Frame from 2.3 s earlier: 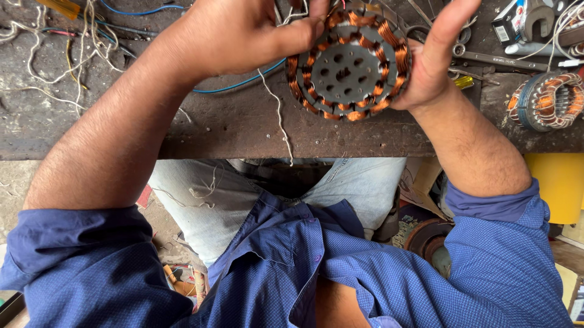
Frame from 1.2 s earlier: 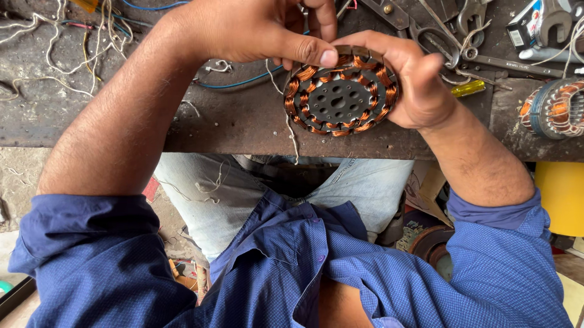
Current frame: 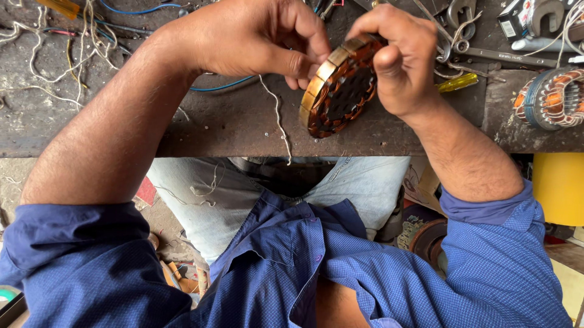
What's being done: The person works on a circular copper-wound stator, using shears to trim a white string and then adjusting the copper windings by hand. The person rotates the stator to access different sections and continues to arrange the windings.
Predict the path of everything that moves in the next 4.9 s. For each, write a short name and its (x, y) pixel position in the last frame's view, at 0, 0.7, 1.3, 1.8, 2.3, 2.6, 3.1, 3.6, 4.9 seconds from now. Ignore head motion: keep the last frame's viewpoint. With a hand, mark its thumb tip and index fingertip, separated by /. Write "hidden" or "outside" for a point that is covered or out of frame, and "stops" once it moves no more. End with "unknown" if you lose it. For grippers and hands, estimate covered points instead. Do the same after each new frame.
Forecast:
circular copper-wound stator: (343, 86) (363, 78) (360, 27) (350, 22) (342, 11) (339, 13) (339, 14) (355, 15) (353, 31)
left hand: (309, 76)/(324, 71) (342, 88)/(351, 40) (329, 12)/(318, 5) (327, 4)/outside outside outside (318, 15)/outside (321, 54)/(350, 3) (319, 3)/(323, 12)
right hand: (390, 58)/(358, 41) (473, 0)/outside (379, 3)/outside (352, 8)/outside (338, 10)/outside (338, 9)/outside (335, 13)/(340, 0) outside outside

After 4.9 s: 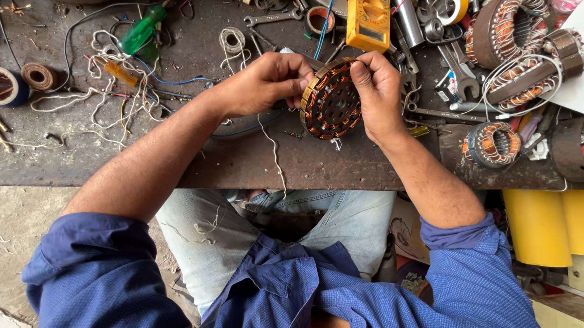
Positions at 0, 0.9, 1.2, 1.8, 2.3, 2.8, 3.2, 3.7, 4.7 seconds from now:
left hand: (309, 83)/(312, 89) (308, 89)/(316, 91) (306, 88)/(313, 89) (306, 85)/(311, 87) (301, 84)/(313, 87) (296, 77)/(305, 77) (298, 76)/(300, 82) (314, 90)/(288, 92) (314, 94)/(287, 94)
right hand: (354, 65)/(350, 71) (342, 71)/(346, 72) (329, 82)/(342, 54) (324, 86)/(328, 80) (328, 74)/(335, 73) (322, 81)/(331, 78) (324, 83)/(329, 80) (323, 93)/(329, 85) (318, 94)/(325, 85)

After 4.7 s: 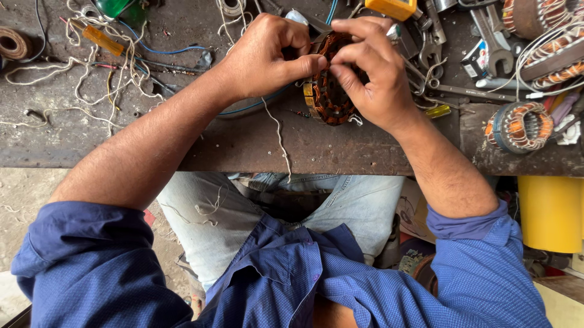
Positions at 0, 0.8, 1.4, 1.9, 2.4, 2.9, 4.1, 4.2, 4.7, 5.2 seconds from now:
circular copper-wound stator: (335, 79) (337, 86) (343, 111) (342, 110) (340, 105) (341, 100) (341, 97) (341, 97) (344, 97) (346, 95)
left hand: (325, 67)/(293, 65) (320, 73)/(303, 75) (320, 102)/(327, 101) (322, 115)/(333, 106) (322, 94)/(328, 95) (324, 88)/(324, 92) (326, 73)/(321, 74) (329, 71)/(324, 73) (319, 96)/(318, 84) (314, 90)/(306, 85)
right hand: (329, 67)/(338, 56) (350, 52)/(352, 46) (357, 65)/(367, 68) (358, 75)/(376, 64) (357, 61)/(372, 57) (366, 47)/(360, 51) (348, 62)/(354, 64) (348, 62)/(356, 66) (348, 60)/(350, 60) (353, 56)/(354, 61)

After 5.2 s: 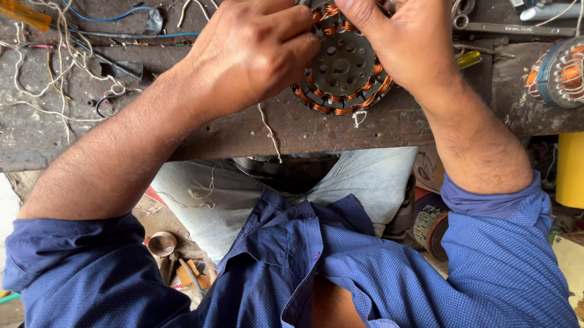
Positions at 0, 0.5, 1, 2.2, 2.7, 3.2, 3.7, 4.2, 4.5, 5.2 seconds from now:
circular copper-wound stator: (342, 60) (340, 59) (337, 57) (339, 63) (337, 70) (335, 69) (338, 71) (340, 66) stops
left hand: (297, 56)/(285, 53) (306, 46)/(317, 11) (307, 54)/(325, 30) unknown
right hand: outside/(354, 5) (336, 34)/(353, 13) (327, 50)/(346, 5) outside/(368, 12) outside/(375, 24) (365, 1)/(378, 24) outside/(379, 26) outside/(376, 10) outside/(376, 8) outside/(375, 5)

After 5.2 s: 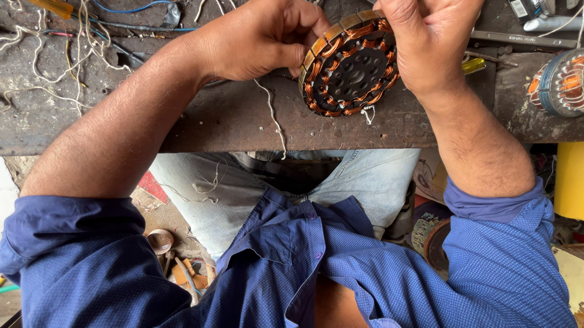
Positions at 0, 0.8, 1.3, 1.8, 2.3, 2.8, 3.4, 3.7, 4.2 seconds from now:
circular copper-wound stator: (349, 65) (356, 65) (356, 62) (353, 61) (353, 60) (346, 59) (347, 53) (344, 53) (343, 55)
left hand: (310, 65)/(332, 53) (277, 20)/(284, 20) unknown
right hand: outside/(383, 10) outside outside outside outside (339, 46)/(345, 16) (344, 17)/(353, 20) (338, 38)/(348, 27) (346, 12)/(357, 2)

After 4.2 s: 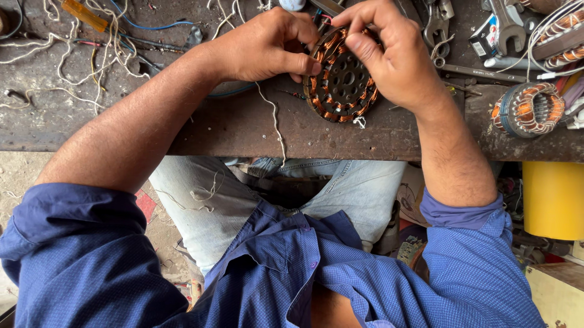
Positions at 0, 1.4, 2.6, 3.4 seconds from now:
left hand: (321, 71)/(317, 67) (319, 77)/(316, 67) (314, 80)/(315, 71) (313, 81)/(313, 71)
right hand: (347, 40)/(355, 32) (364, 28)/(368, 24) (345, 70)/(353, 47) (341, 85)/(354, 79)

